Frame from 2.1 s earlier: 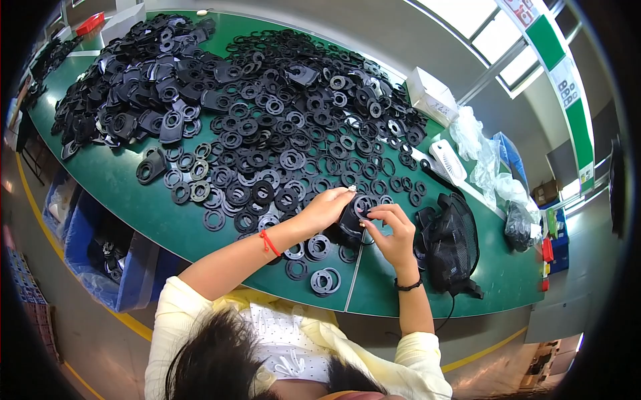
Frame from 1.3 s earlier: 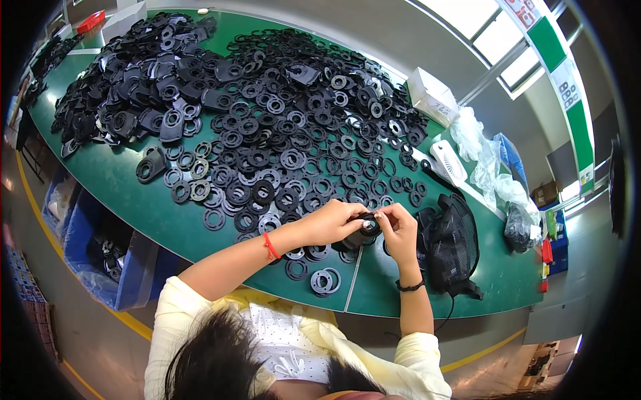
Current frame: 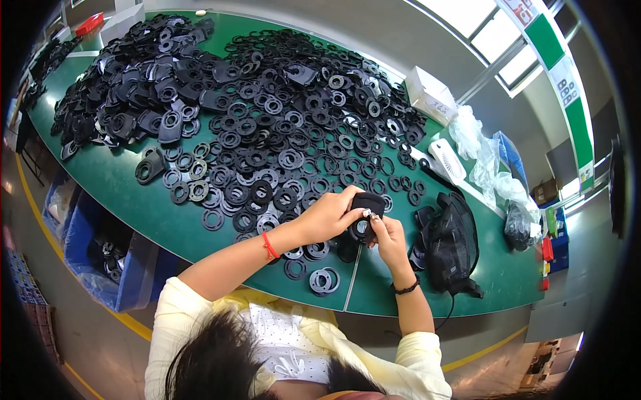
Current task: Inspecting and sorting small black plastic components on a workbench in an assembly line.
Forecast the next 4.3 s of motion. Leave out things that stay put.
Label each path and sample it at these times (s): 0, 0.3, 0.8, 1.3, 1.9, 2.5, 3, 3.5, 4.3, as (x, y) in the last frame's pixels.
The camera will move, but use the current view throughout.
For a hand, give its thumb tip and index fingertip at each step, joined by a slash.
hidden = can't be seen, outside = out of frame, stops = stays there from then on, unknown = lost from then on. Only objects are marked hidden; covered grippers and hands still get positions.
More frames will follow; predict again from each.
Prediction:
black plastic plate with round hole: (366, 214) (368, 208) (378, 205) (371, 208) (375, 205) hidden hidden hidden hidden
black plastic plate with round hole: hidden hidden hidden hidden hidden hidden (426, 221) (396, 218) (383, 230)
left hand: (361, 212)/(364, 196) (362, 208)/(366, 187) (361, 199)/(362, 200) (357, 194)/(357, 193) (357, 195)/(363, 192) (182, 106)/(204, 98) (156, 108)/(171, 114) (183, 92)/(186, 89) (362, 235)/(371, 226)
right hand: (373, 218)/(363, 227) (372, 215)/(362, 224) (371, 218)/(365, 225) (362, 221)/(358, 238) (370, 217)/(359, 237) (395, 200)/(389, 204) (437, 204)/(441, 209) (399, 202)/(404, 196) (392, 234)/(403, 221)

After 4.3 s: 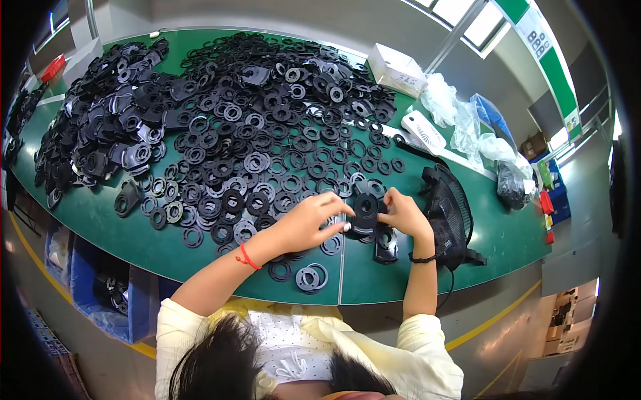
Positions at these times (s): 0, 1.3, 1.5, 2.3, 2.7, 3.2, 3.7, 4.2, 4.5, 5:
black plastic plate with round hole: (387, 246) (387, 235) (386, 236) (325, 239) (320, 221) (313, 219) (309, 215) (299, 190) (302, 189) (310, 210)
black plastic plate with round hole: (365, 216) (347, 205) (347, 205) (347, 205) hidden hidden hidden hidden hidden hidden
black plastic ring: hidden hidden hidden (379, 236) (363, 217) (355, 208) (337, 200) (316, 178) (320, 176) (333, 195)
thin black plastic ring: hidden hidden hidden hidden hidden hidden hidden (345, 212) (354, 196) (353, 192)
left hand: (342, 226)/(350, 214) (345, 242)/(353, 231) (346, 242)/(353, 230) (348, 217)/(359, 226) (339, 214)/(337, 198) (336, 207)/(330, 186) (325, 203)/(330, 185) (314, 180)/(309, 157) (318, 180)/(313, 166) (329, 198)/(326, 187)
right hand: (377, 218)/(387, 202) (393, 226)/(388, 215) (395, 228)/(392, 216) (377, 231)/(373, 225) (362, 218)/(355, 202) (354, 208)/(356, 199) (349, 205)/(351, 188) (339, 213)/(340, 200) (356, 197)/(357, 192) (353, 201)/(356, 176)

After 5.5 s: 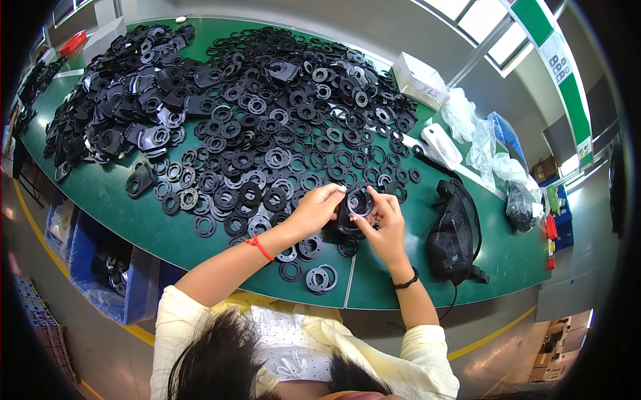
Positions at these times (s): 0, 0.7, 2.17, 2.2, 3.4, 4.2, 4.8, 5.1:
black plastic plate with round hole: (352, 213) (353, 234) (359, 209) (363, 207) (172, 104) hidden hidden hidden
black plastic plate with round hole: hidden hidden hidden hidden hidden (364, 196) (339, 201) (345, 214)
thin black plastic ring: (360, 203) (360, 227) hidden hidden hidden hidden hidden hidden
black plastic ring: hidden hidden hidden hidden hidden hidden (379, 219) (376, 200)
left hand: (344, 195)/(347, 195) (355, 216)/(358, 214) (356, 205)/(353, 192) (356, 202)/(354, 189) (182, 109)/(199, 108) (347, 198)/(346, 188) (339, 190)/(340, 191) (349, 199)/(349, 204)
right hand: (357, 217)/(369, 188) (368, 209)/(365, 207) (366, 211)/(367, 215) (367, 210)/(367, 212) (379, 201)/(384, 191) (374, 214)/(380, 201) (376, 225)/(391, 210) (377, 210)/(381, 197)

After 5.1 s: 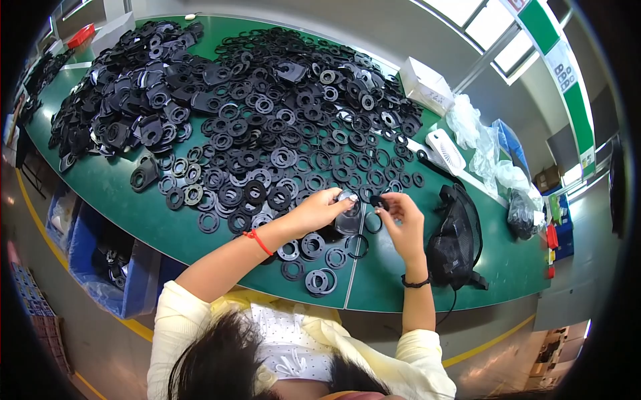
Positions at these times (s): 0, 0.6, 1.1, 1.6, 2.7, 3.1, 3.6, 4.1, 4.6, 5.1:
black plastic plate with round hole: (348, 215) (344, 206) (352, 223) (350, 226) (353, 237) (366, 199) (361, 214) (362, 215) (364, 218) (381, 201)
black plastic ring: (379, 202) (344, 194) hidden hidden hidden hidden hidden hidden hidden hidden
thin black plastic ring: (373, 222) (375, 222) (376, 208) (360, 212) (358, 231) hidden hidden hidden hidden hidden
left hand: (351, 200)/(351, 206) (346, 198)/(347, 195) (359, 212)/(359, 199) (351, 215)/(352, 213) (355, 218)/(353, 225) (360, 198)/(360, 205) (359, 203)/(357, 199) (357, 213)/(349, 204) (360, 215)/(351, 210) (360, 208)/(363, 206)
right hand: (379, 212)/(384, 199) (371, 228)/(381, 210) (367, 219)/(371, 196) (361, 221)/(362, 198) (366, 215)/(369, 223) (386, 203)/(382, 208) (375, 209)/(362, 219) (367, 213)/(358, 222) (369, 217)/(363, 229) (379, 209)/(373, 208)

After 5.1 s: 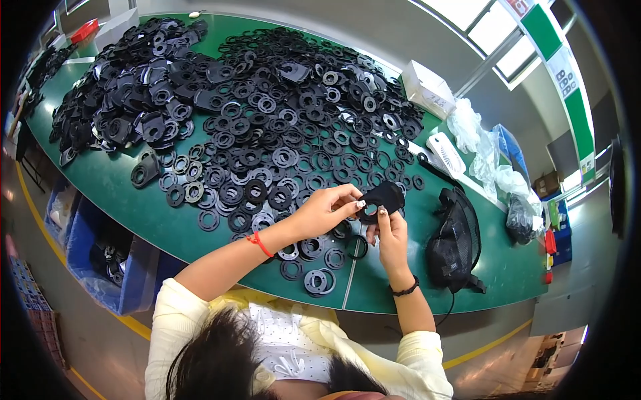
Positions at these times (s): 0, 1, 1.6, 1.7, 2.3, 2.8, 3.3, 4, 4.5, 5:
black plastic plate with round hole: (382, 202) (334, 151) (159, 73) (152, 77) hidden hidden hidden hidden hidden hidden
black plastic plate with ring insert: (145, 170) (145, 170) (145, 170) (145, 170) (145, 170) (145, 170) (145, 170) (145, 170) (127, 158) (119, 158)
left hand: (360, 209)/(363, 206) (315, 141)/(313, 143) (161, 84)/(150, 81) (162, 90)/(144, 77) (196, 99)/(193, 85) (184, 97)/(183, 84) (173, 150)/(173, 125) (191, 122)/(175, 97) (197, 121)/(179, 94) (184, 121)/(167, 98)
right hand: (379, 211)/(374, 209) (385, 204)/(387, 190) (372, 210)/(374, 195) (370, 208)/(372, 194) (368, 210)/(367, 206) (370, 211)/(368, 208) (368, 209)/(366, 207) (366, 209)/(365, 208) (363, 208)/(363, 201) (363, 208)/(364, 202)

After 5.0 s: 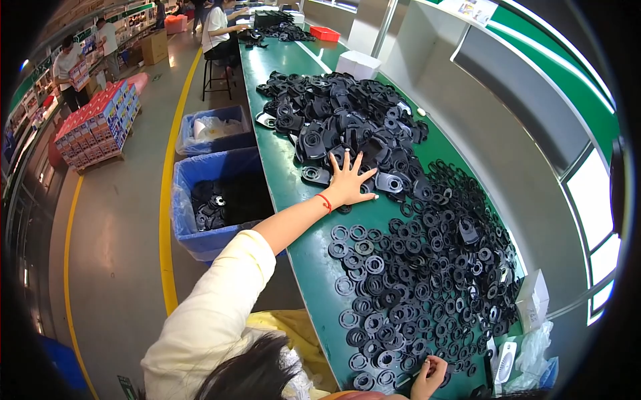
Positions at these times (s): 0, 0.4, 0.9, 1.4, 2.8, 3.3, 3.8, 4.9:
black plastic plate with ring insert: (317, 176) (311, 175) hidden hidden (299, 159) stops
heap of black plastic plates: (340, 125) (340, 124) (341, 126) (341, 124) (345, 129) (352, 128) (352, 128) (362, 127)
bunch of black plastic rings: (353, 242) (353, 242) (353, 242) (353, 242) (353, 242) (354, 242) (395, 259) (395, 246)
left hand: (374, 197)/(375, 169) (369, 197)/(370, 165) (334, 187)/(328, 151) (330, 171)/(326, 140) (321, 190)/(337, 166) (340, 237)/(346, 213) (393, 268)/(400, 239) (400, 142)/(397, 122)

